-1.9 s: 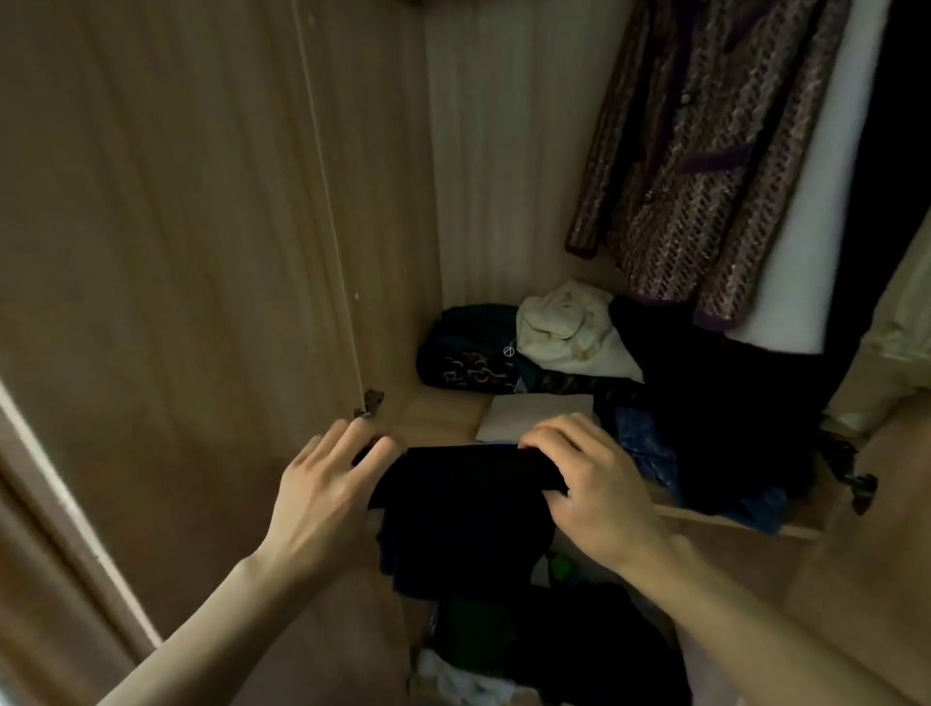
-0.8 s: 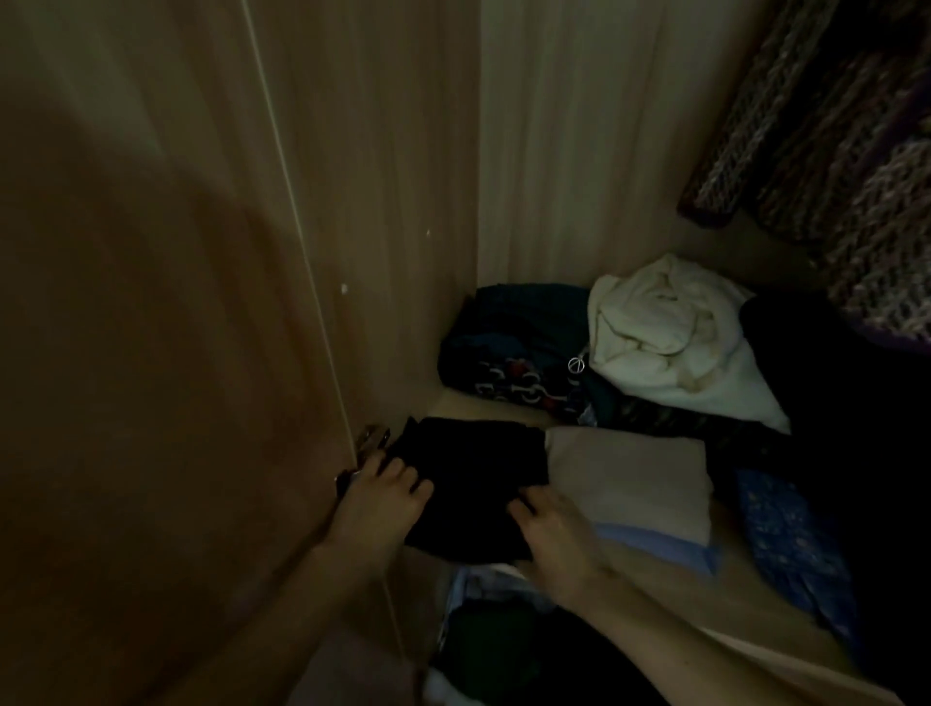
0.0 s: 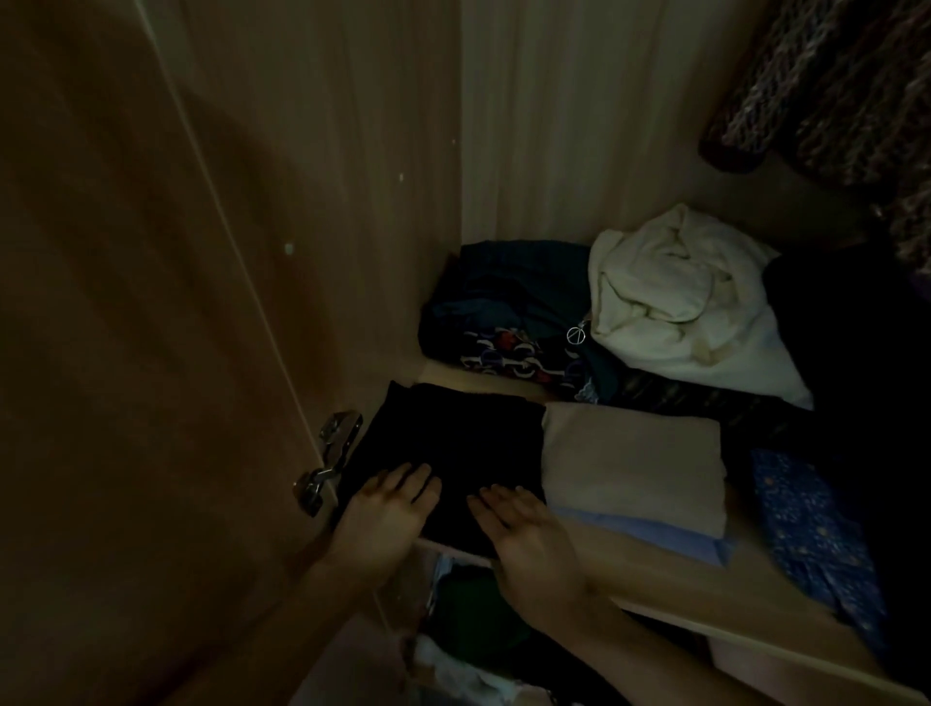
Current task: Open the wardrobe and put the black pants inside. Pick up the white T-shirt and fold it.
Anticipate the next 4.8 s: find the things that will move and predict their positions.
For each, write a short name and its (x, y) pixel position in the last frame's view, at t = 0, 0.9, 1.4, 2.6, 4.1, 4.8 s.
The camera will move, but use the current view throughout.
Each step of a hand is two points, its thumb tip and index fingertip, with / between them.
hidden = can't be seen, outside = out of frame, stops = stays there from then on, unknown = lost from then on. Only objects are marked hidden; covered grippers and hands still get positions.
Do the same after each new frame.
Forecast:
folded black pants: (454, 459) (459, 422) (458, 433) (483, 554) hidden hidden
left hand: (410, 516)/(425, 497) (465, 469)/(460, 439) (522, 499)/(508, 446) (724, 699)/(684, 579) unknown
right hand: (502, 588)/(476, 518) (457, 486)/(465, 443) (522, 474)/(535, 427) outside/(778, 608) unknown

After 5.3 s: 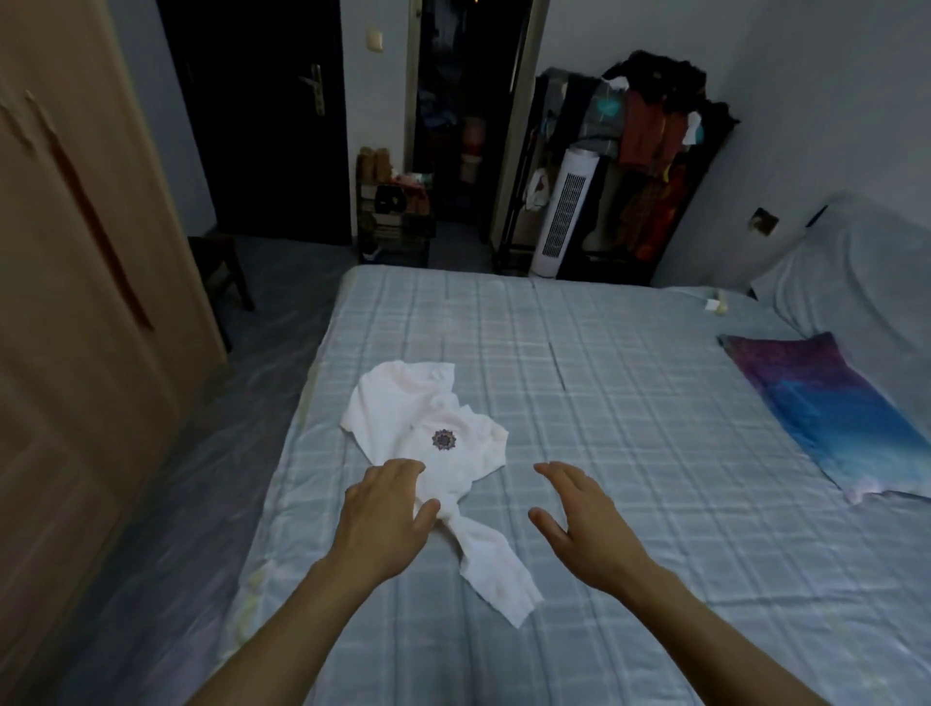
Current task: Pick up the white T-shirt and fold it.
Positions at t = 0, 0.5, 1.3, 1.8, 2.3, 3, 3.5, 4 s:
white long-sleeved T-shirt with mandala print: (432, 444) (432, 444) (423, 436) (433, 430) (432, 430) (542, 374) (578, 513) (597, 685)
left hand: (437, 497)/(421, 462) (438, 476)/(430, 454) (479, 439)/(491, 426) (505, 465)/(495, 446) (485, 442)/(486, 443) (550, 295)/(554, 302) (618, 319)/(624, 332) (536, 517)/(542, 496)
right hand: (532, 507)/(538, 462) (516, 470)/(519, 445) (496, 434)/(504, 422) (502, 433)/(499, 433) (506, 436)/(500, 435) (590, 357)/(572, 344) (623, 475)/(637, 491) (794, 480)/(802, 508)

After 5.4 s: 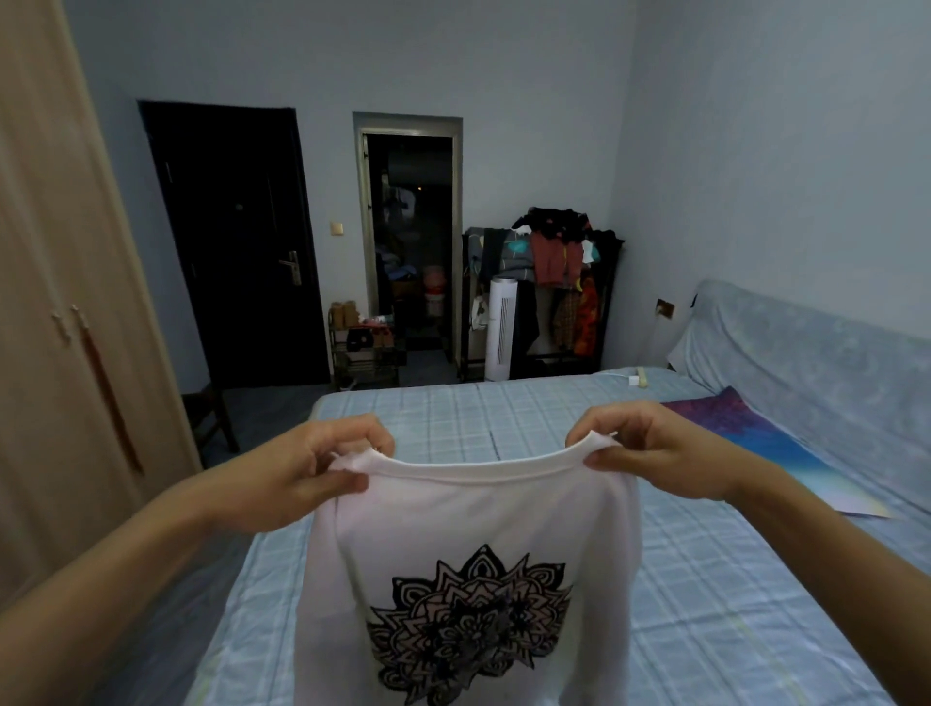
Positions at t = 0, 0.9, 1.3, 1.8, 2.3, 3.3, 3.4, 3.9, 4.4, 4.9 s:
white long-sleeved T-shirt with mandala print: (473, 626) (476, 514) (467, 540) (465, 574) (448, 529) (434, 506) (431, 508) (412, 518) (441, 560) (474, 566)
left hand: (373, 472)/(388, 468) (343, 350)/(340, 331) (347, 388)/(332, 371) (337, 420)/(328, 402) (333, 340)/(328, 332) (413, 296)/(393, 288) (413, 301)/(393, 290) (414, 338)/(398, 320) (431, 458)/(429, 370) (469, 499)/(466, 446)
right hand: (581, 452)/(565, 454) (587, 340)/(598, 325) (565, 375)/(579, 363) (566, 387)/(571, 373) (527, 325)/(531, 325) (431, 299)/(426, 272) (430, 302)/(429, 280) (411, 342)/(397, 313) (429, 376)/(428, 351) (463, 387)/(464, 364)

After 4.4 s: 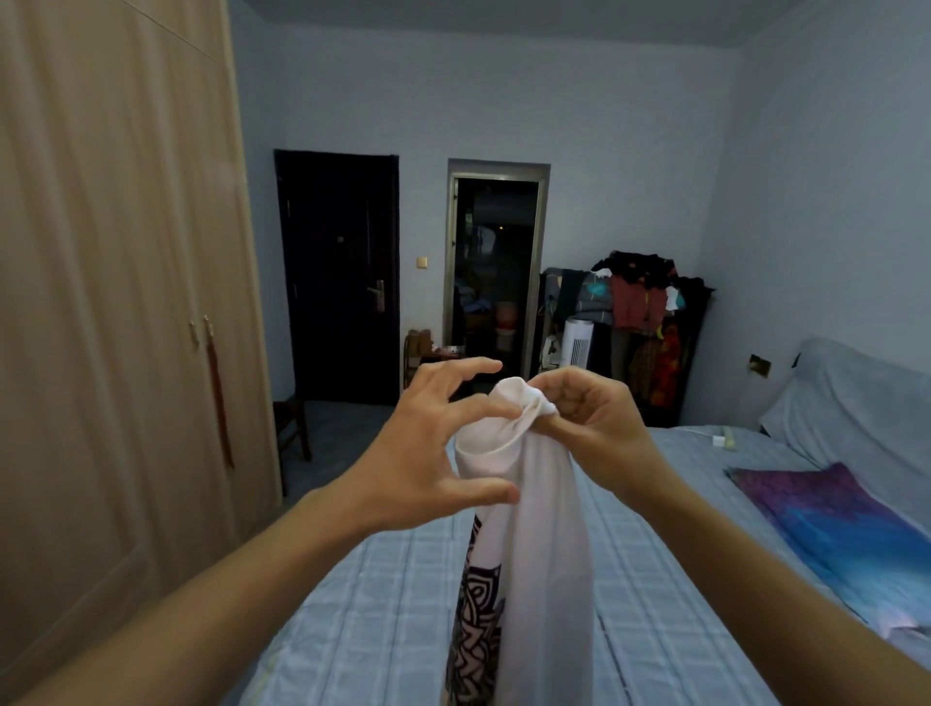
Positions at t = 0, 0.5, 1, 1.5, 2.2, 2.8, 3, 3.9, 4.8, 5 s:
white long-sleeved T-shirt with mandala print: (524, 597) (552, 612) (515, 597) (490, 638) (486, 623) (456, 644) (456, 644) (470, 626) (531, 662) (547, 640)
left hand: (522, 494)/(526, 408) (554, 541)/(553, 487) (502, 477)/(502, 476) (491, 459)/(499, 442) (503, 432)/(496, 422) (486, 415)/(481, 406) (474, 418)/(469, 411) (478, 414)/(473, 407) (489, 486)/(488, 474) (493, 457)/(491, 449)
right hand: (523, 414)/(523, 390) (555, 429)/(557, 406) (573, 435)/(569, 409) (562, 459)/(563, 451) (546, 582)/(574, 562) (507, 581)/(523, 568) (513, 571)/(525, 575) (542, 576)/(553, 577) (666, 506)/(669, 523) (663, 483)/(668, 499)

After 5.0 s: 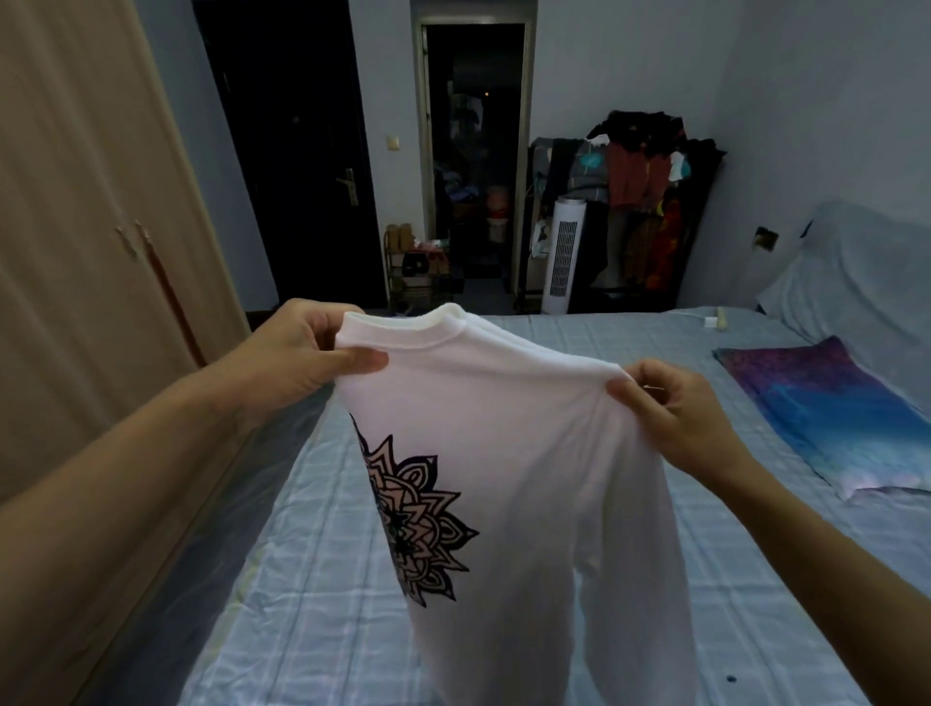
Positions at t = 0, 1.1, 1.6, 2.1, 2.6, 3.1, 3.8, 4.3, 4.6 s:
white long-sleeved T-shirt with mandala print: (502, 531) (474, 411) (469, 658) outside outside outside (460, 698) (457, 690) (455, 682)
left hand: (382, 362)/(389, 352) (406, 366)/(405, 360) outside outside outside (432, 582)/(425, 552) (443, 579)/(439, 552) (446, 582)/(443, 554) (439, 565)/(444, 548)
right hand: (610, 378)/(615, 396) (548, 356)/(541, 355) outside outside outside (472, 581)/(483, 565) (488, 555)/(488, 553) (459, 579)/(470, 551) (466, 577)/(472, 551)

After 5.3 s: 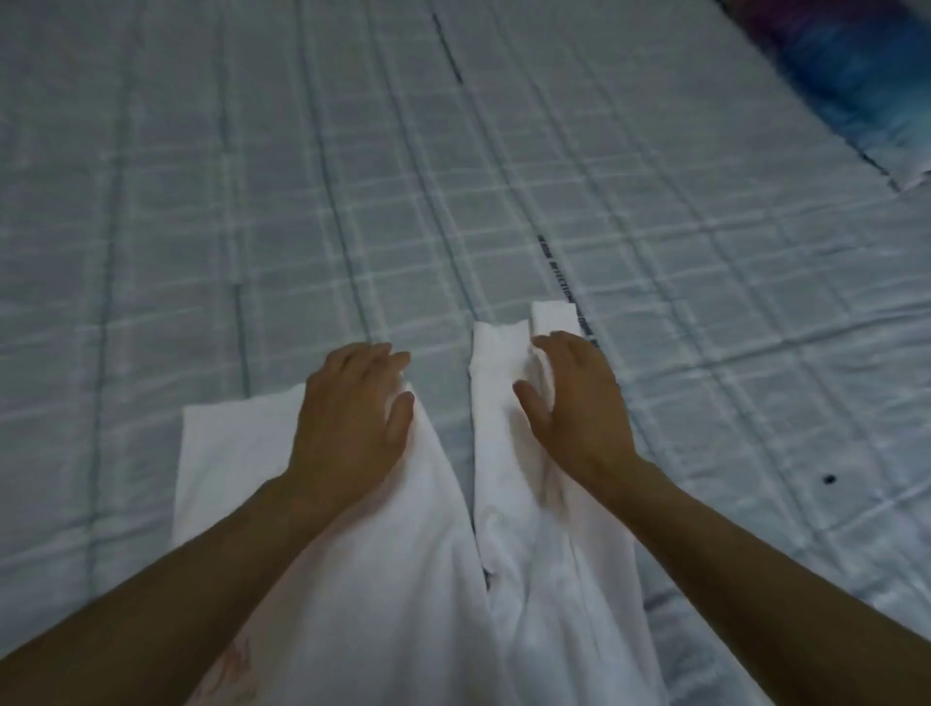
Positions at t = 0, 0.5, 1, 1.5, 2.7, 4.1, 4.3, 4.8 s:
white long-sleeved T-shirt with mandala print: (415, 619) (477, 608) (539, 627) (570, 604) (534, 571) (555, 565) (570, 574) (429, 678)
left hand: (403, 392)/(401, 359) (536, 350)/(540, 340) (561, 375)/(559, 350) (645, 259)/(633, 249) (589, 382)/(587, 338) (662, 320)/(639, 324) (697, 288)/(656, 319) (440, 277)/(448, 281)
right hand: (519, 384)/(537, 342) (630, 331)/(629, 324) (750, 274)/(738, 264) (703, 239)/(688, 241) (637, 308)/(633, 330) (642, 330)/(646, 338) (652, 319)/(645, 322) (475, 326)/(449, 282)

